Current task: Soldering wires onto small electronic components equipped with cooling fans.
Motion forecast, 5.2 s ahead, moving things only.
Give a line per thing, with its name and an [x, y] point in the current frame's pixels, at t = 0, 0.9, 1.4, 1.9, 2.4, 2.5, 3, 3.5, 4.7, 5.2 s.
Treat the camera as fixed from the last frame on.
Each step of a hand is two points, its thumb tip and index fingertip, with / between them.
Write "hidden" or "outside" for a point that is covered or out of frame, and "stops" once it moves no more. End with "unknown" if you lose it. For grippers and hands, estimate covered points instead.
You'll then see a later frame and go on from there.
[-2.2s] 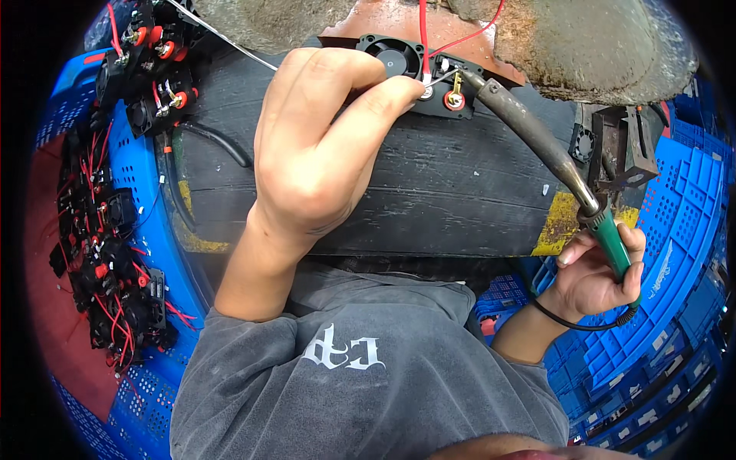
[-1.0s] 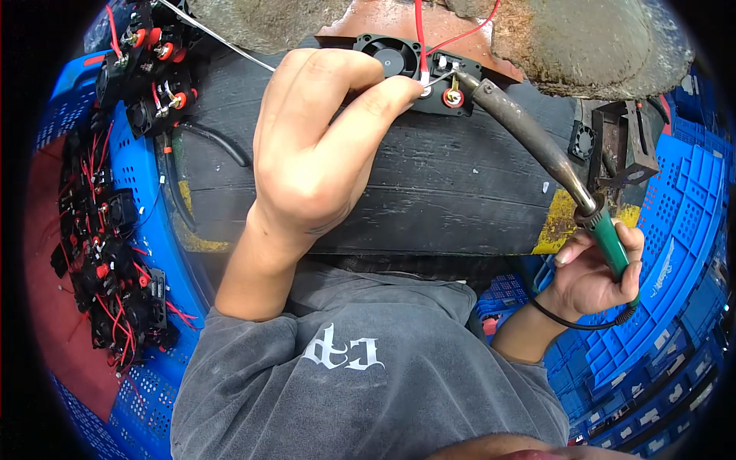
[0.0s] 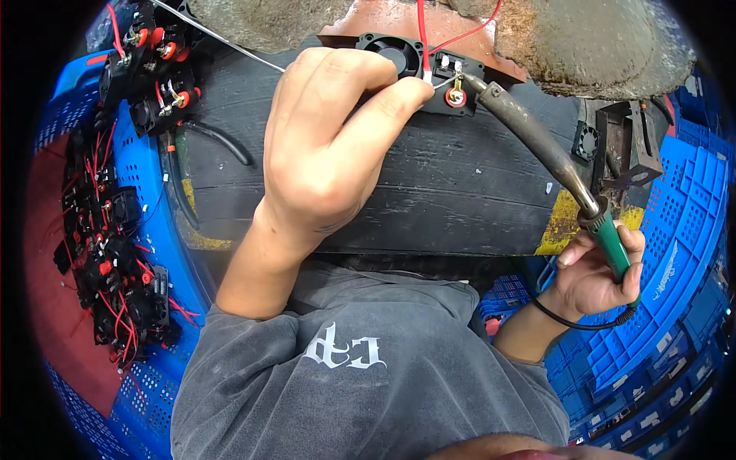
soldering iron with green handle: [563, 171] [562, 168] [563, 170] [562, 175] [561, 170] [562, 169] [564, 168] [563, 167] [567, 172] [578, 203]
silver solder wire: [253, 56] [256, 57] [255, 60] [258, 59] [258, 59] [258, 59] [256, 57] [255, 56] [251, 60] [214, 73]
right hand: [642, 275]/[623, 229] [642, 268]/[622, 225] [643, 265]/[621, 221] [642, 271]/[622, 225] [642, 268]/[621, 228] [643, 267]/[622, 226] [644, 265]/[622, 223] [644, 265]/[623, 223] [646, 274]/[626, 222] [631, 307]/[621, 262]

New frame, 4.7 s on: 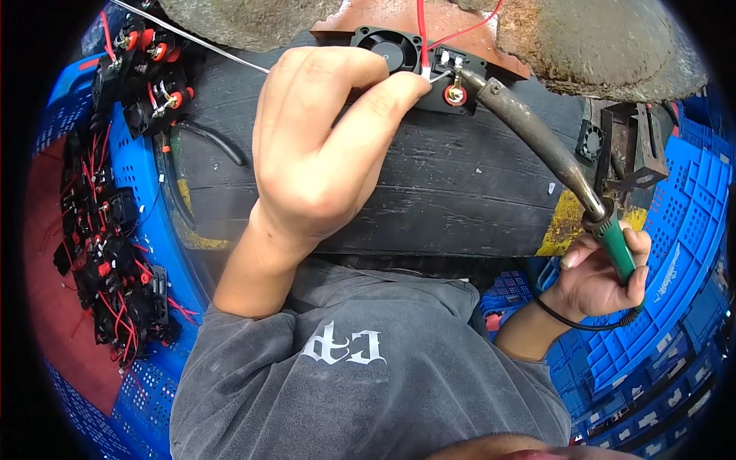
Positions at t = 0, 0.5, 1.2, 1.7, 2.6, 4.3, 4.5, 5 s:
soldering iron with green handle: [570, 172] [581, 204] [557, 160] [555, 161] [560, 158] [558, 167] stops
silver solder wire: [239, 60] [199, 76] [180, 81] stops
left hand: [397, 96]/[412, 75] [371, 97]/[383, 82] [414, 95]/[446, 26] [405, 84]/[437, 21] stops
right hand: [648, 280]/[630, 225] [632, 312]/[624, 266] [619, 242]/[603, 203] [625, 240]/[605, 200] [631, 244]/[612, 202] [633, 248]/[613, 211] stops

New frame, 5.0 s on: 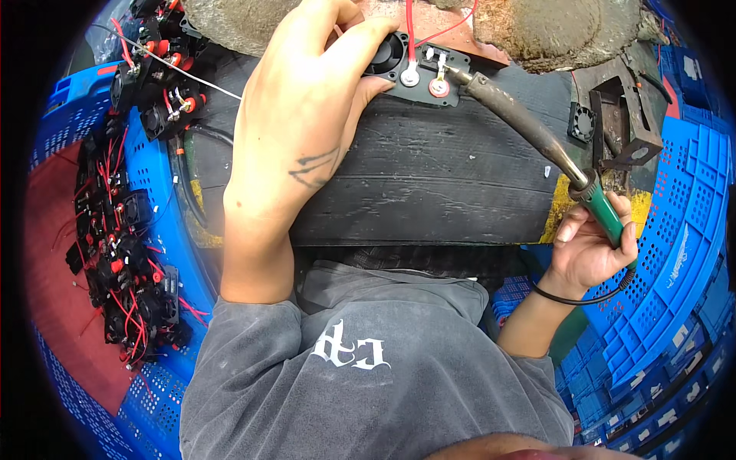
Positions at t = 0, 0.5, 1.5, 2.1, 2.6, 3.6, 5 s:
soldering iron with green handle: [554, 153] [553, 155] [589, 199] [570, 187] [587, 234] [614, 283] [606, 256]
black fan module with red wires: [409, 66] [408, 66] [409, 134] [81, 241] hidden outside hidden
right hand: [637, 226]/[613, 190] [634, 231]/[610, 194] [625, 286]/[619, 254] [611, 270]/[605, 239] [608, 307]/[607, 280] [614, 362]/[620, 337] [617, 317]/[617, 296]

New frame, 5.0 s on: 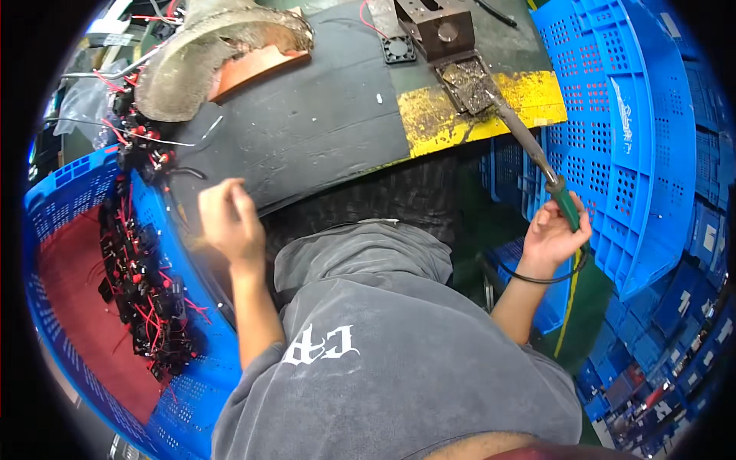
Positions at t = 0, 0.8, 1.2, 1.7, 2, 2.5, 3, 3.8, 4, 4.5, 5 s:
soldering iron with green handle: [537, 155] [524, 165] [529, 166] [525, 170] [521, 175] [513, 178] [534, 176] [332, 111] [338, 108] [350, 104] [356, 102]
left hand: [230, 185]/[232, 179] [258, 172]/[260, 167] [260, 171]/[261, 166] [259, 171]/[259, 165] [257, 171]/[259, 165] [259, 170]/[260, 164] [266, 171]/[267, 168] [284, 176]/[277, 187] [287, 177]/[278, 188] [292, 176]/[282, 187] [299, 177]/[288, 185]
right hand: [587, 215]/[571, 190] [565, 213]/[548, 193] [575, 224]/[559, 201] [562, 244]/[565, 217] [532, 248]/[537, 232] [530, 238]/[517, 235] [551, 287]/[555, 243] [409, 130]/[382, 112] [413, 127]/[385, 112] [421, 122]/[393, 107] [426, 115]/[398, 100]

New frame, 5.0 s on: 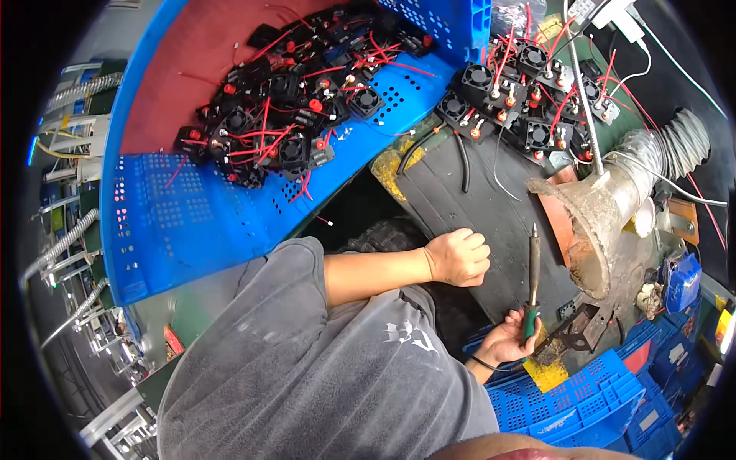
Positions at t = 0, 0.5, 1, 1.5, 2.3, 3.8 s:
soldering iron with green handle: [534, 283] [548, 278] [545, 275] [546, 276] [545, 281] [536, 282]
black fan module with red wires: hidden hidden hidden hidden [280, 58] [423, 166]
left hand: [480, 270]/[473, 265] [466, 284]/[459, 275] [298, 159]/[304, 136] [301, 160]/[304, 130] [274, 77]/[289, 44] [405, 141]/[467, 151]

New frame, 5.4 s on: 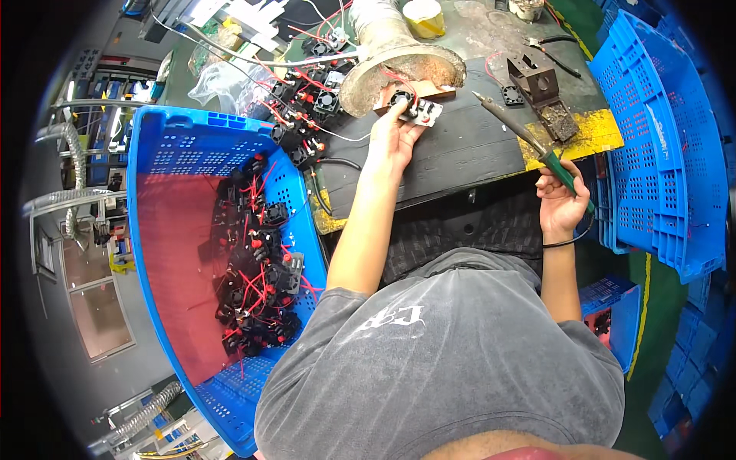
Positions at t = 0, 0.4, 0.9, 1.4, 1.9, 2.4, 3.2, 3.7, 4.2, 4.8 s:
soldering iron with green handle: [530, 140] [527, 150] [537, 153] [538, 154] stops
silver solder wire: [301, 117] [301, 117] [301, 117] [301, 117] [301, 117] [301, 117] [301, 117] [301, 117] [301, 117] [317, 119]
black fan module with red wires: [415, 108] [420, 112] [421, 116] [424, 112] [428, 114] [429, 114] [427, 113] [419, 110] stops
left hand: [403, 100]/[409, 96] [412, 113]/[403, 110] [400, 118]/[412, 93] [412, 127]/[406, 97] [412, 126]/[418, 100] [407, 125]/[416, 98] [410, 126]/[416, 96] [403, 121]/[403, 94] [397, 123]/[390, 100] [368, 145]/[368, 126]
right hand: [579, 178]/[561, 158] [576, 184]/[557, 165] [585, 189]/[567, 170] [585, 192]/[567, 172] unknown

